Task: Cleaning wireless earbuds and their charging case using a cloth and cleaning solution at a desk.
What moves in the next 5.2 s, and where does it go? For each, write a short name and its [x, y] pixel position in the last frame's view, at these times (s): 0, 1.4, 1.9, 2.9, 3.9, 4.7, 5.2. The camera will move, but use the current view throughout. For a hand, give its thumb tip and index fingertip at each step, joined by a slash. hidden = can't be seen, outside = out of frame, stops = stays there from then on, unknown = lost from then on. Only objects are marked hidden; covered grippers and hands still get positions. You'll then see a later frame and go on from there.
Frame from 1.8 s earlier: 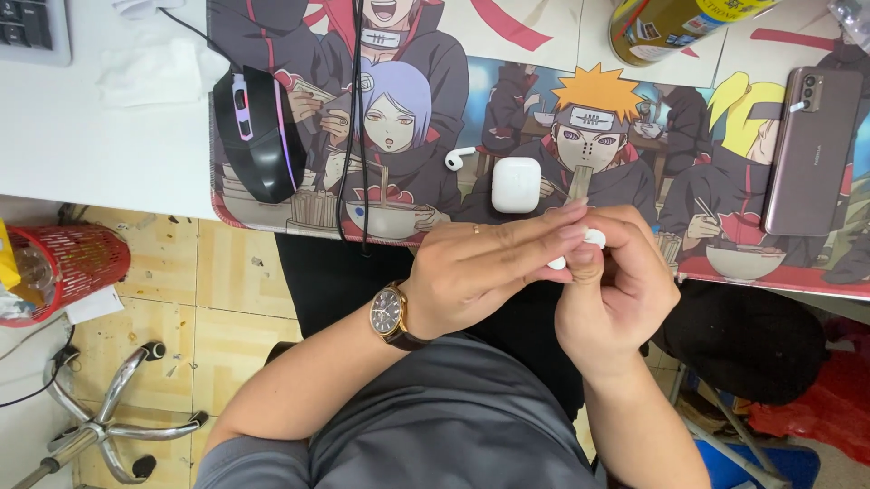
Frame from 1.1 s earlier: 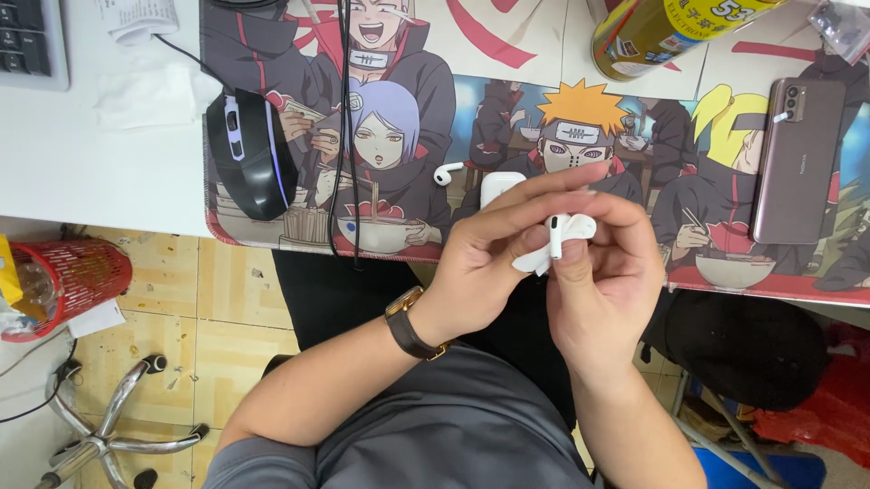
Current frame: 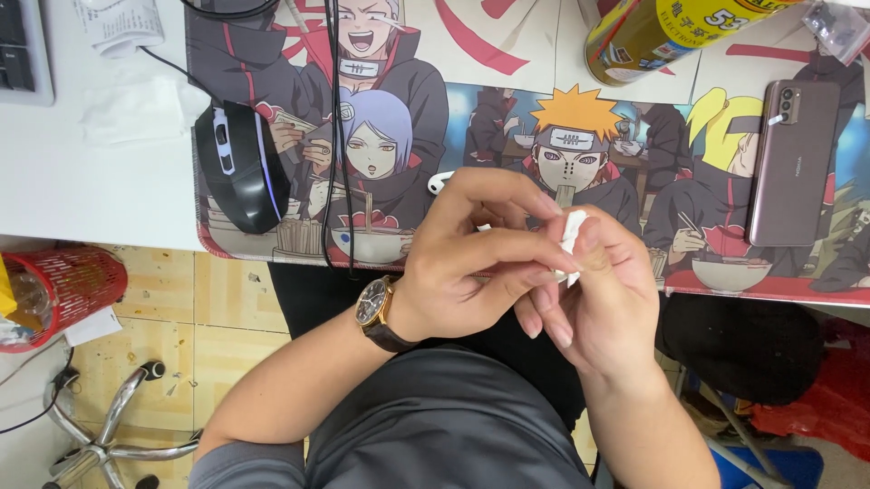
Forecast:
white wireless earbud: hidden hidden hidden [535, 291] [553, 296] stops
small white cleaning cloth: [571, 242] [534, 273] [533, 282] [597, 315] [562, 263] [564, 289] [606, 277]
left hand: [544, 265]/[566, 257] [500, 256]/[501, 259] [514, 261]/[497, 265] [521, 288]/[504, 293] [529, 302]/[514, 305] [524, 274]/[515, 278] [531, 287]/[535, 300]
right hand: [592, 227]/[549, 259] [524, 282]/[518, 259] [541, 289]/[505, 283] [599, 302]/[579, 244] [575, 243]/[560, 259] [563, 288]/[544, 267] [631, 273]/[576, 247]

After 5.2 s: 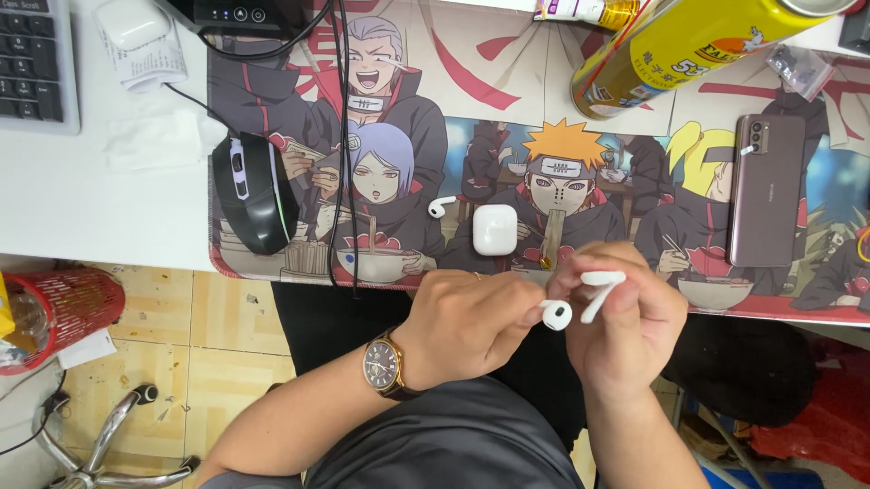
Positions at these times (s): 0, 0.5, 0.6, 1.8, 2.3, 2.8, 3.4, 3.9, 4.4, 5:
white wireless earbud: [555, 314] hidden hidden [414, 154] [403, 158] stops
white earbud charging case: [495, 230] [495, 230] [495, 230] [495, 230] [495, 230] [495, 239] [495, 227] [499, 215] [502, 212] [503, 219]
small white cleaning cloth: [600, 289] [557, 251] [559, 248] outside [730, 188] [633, 242] [497, 246] [498, 243] [497, 240] [495, 256]
left hand: [531, 298]/[534, 311] [543, 284]/[530, 290] [536, 285]/[523, 293] [413, 158]/[415, 142] [488, 270]/[473, 197] [504, 271]/[485, 222] [511, 257]/[488, 218] [507, 255]/[499, 209] stops
right hand: [622, 285]/[571, 262] [572, 252]/[526, 249] [575, 251]/[530, 250] outside/[868, 81] unknown

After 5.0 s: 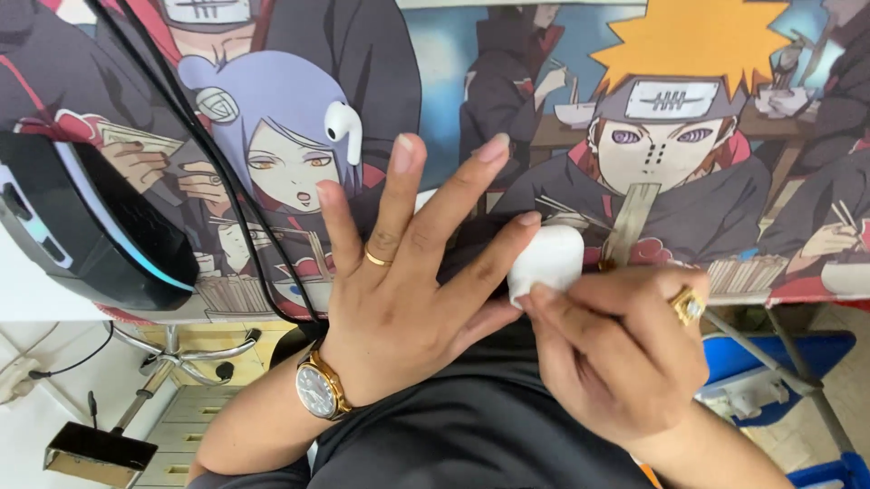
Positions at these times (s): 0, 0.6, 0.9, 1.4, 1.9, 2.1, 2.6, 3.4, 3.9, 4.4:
white earbud charging case: [545, 264] [554, 262] [555, 269] [578, 316] [563, 358] [552, 347] [536, 329] [539, 330] [539, 331] [456, 326]
small white cleaning cloth: [527, 295] [556, 291] [538, 301] [704, 315] [585, 327] [661, 265] [565, 295] [556, 343] [558, 275] [462, 304]
left hand: [549, 291]/[533, 212] [550, 291]/[535, 216] [544, 289]/[534, 218] [567, 290]/[575, 259] [572, 325]/[566, 281] [558, 326]/[542, 285] [548, 317]/[547, 275] [556, 323]/[547, 268] [549, 311]/[541, 266] [468, 367]/[471, 256]
right hand: [533, 279]/[538, 288] [547, 282]/[563, 289] [548, 287]/[553, 294] [732, 343]/[745, 328] [561, 300]/[579, 303] [692, 307]/[710, 287] [573, 320]/[562, 325] [550, 345]/[582, 347] [557, 272]/[586, 278] [464, 303]/[470, 316]

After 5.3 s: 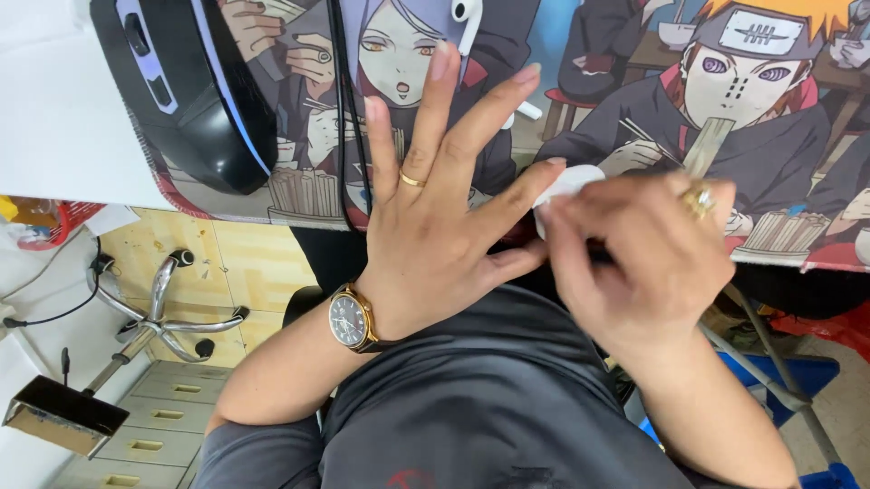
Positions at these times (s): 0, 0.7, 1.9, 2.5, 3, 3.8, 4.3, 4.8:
white earbud charging case: [565, 194] [601, 205] [677, 270] [622, 233] [644, 231] [643, 235] [643, 225] [647, 219]
small white cleaning cloth: [548, 206] [801, 281] [750, 314] [774, 298] [614, 245] [639, 251] [605, 242] [626, 232]
left hand: [562, 199]/[567, 147] [606, 229]/[608, 149] [664, 287]/[731, 231] [608, 242]/[658, 217] [604, 217]/[652, 207] [598, 211]/[650, 202] [600, 214]/[647, 201] [606, 221]/[645, 197]
right hand: [567, 175]/[573, 195] [850, 287]/[836, 256] [694, 297]/[706, 249] [837, 289]/[836, 263] [630, 246]/[620, 247] [633, 270]/[619, 260] [641, 267]/[615, 256] [633, 246]/[613, 238]

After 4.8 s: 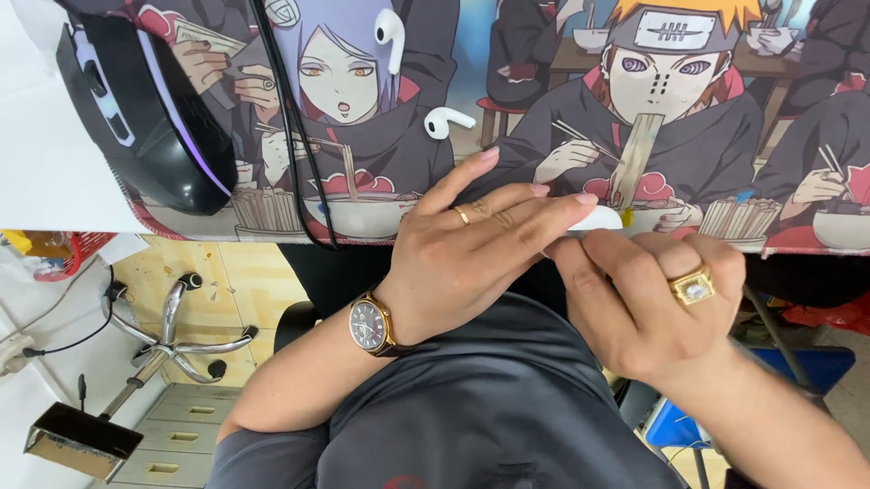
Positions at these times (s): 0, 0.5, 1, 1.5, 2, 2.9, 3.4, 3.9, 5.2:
white earbud charging case: [587, 219] [584, 221] [573, 215] [571, 212] [566, 215] [553, 224] [578, 219] [561, 220] [588, 218]
small white cleaning cloth: [575, 233] [594, 221] [614, 209] [622, 188] [584, 195] [565, 203] [635, 210] [594, 196] [661, 195]
left hand: [551, 223]/[583, 199] [565, 223]/[585, 185] [577, 243]/[581, 180] [575, 238]/[578, 179] [571, 235]/[572, 175] [565, 240]/[568, 180] [578, 243]/[576, 183] [566, 245]/[570, 186] [582, 245]/[585, 184]
right hand: [579, 246]/[564, 239] [632, 253]/[601, 229] [627, 237]/[600, 213] [636, 206]/[621, 195] [608, 189]/[597, 186] [576, 209]/[562, 199] [645, 238]/[626, 233] [633, 218]/[618, 211] [644, 195]/[652, 194]

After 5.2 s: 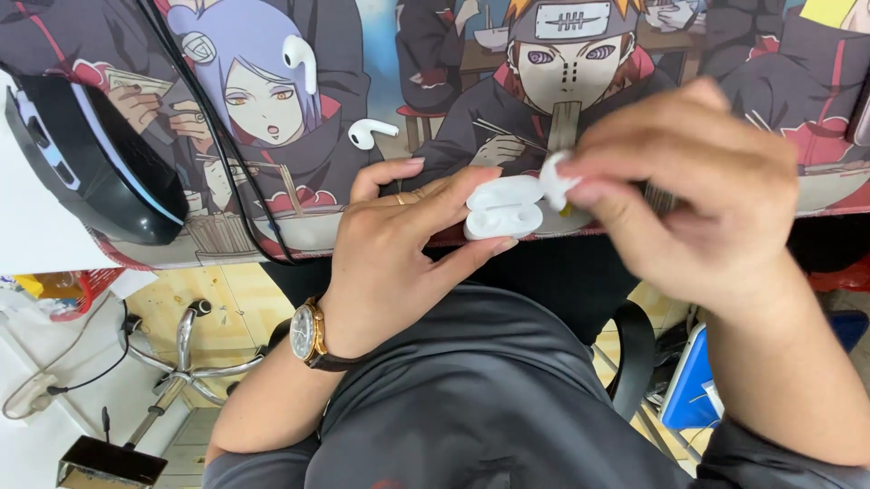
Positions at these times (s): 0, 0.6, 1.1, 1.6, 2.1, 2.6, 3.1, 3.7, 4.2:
white wireless earbud: [300, 58] [300, 58] [300, 58] [300, 58] [300, 58] [300, 58] [300, 58] [299, 72] [298, 83]
white wireless earbud: [368, 132] [368, 132] [368, 132] [368, 132] [368, 132] [469, 171] [413, 217] [162, 115] [156, 120]
white earbud charging case: [504, 208] [504, 221] [512, 230] [508, 222] [111, 200] [244, 189] [347, 268] [90, 202] [40, 205]
small white cleaning cloth: [556, 179] [516, 232] [529, 240] [730, 157] [618, 144] stops
left hand: [506, 235]/[494, 177] [490, 223]/[498, 196] [488, 237]/[499, 201] [494, 227]/[490, 195] [199, 202]/[55, 202] [281, 198]/[138, 194] [358, 269]/[276, 291] [184, 262]/outside [178, 234]/outside
right hand: [537, 181]/[547, 179] [541, 237]/[522, 237] [546, 246]/[532, 238] [749, 159]/[767, 141] [367, 162]/[352, 110] [400, 250]/[430, 244] [323, 354]/[408, 312] [339, 133]/[304, 110] [274, 106]/[298, 82]

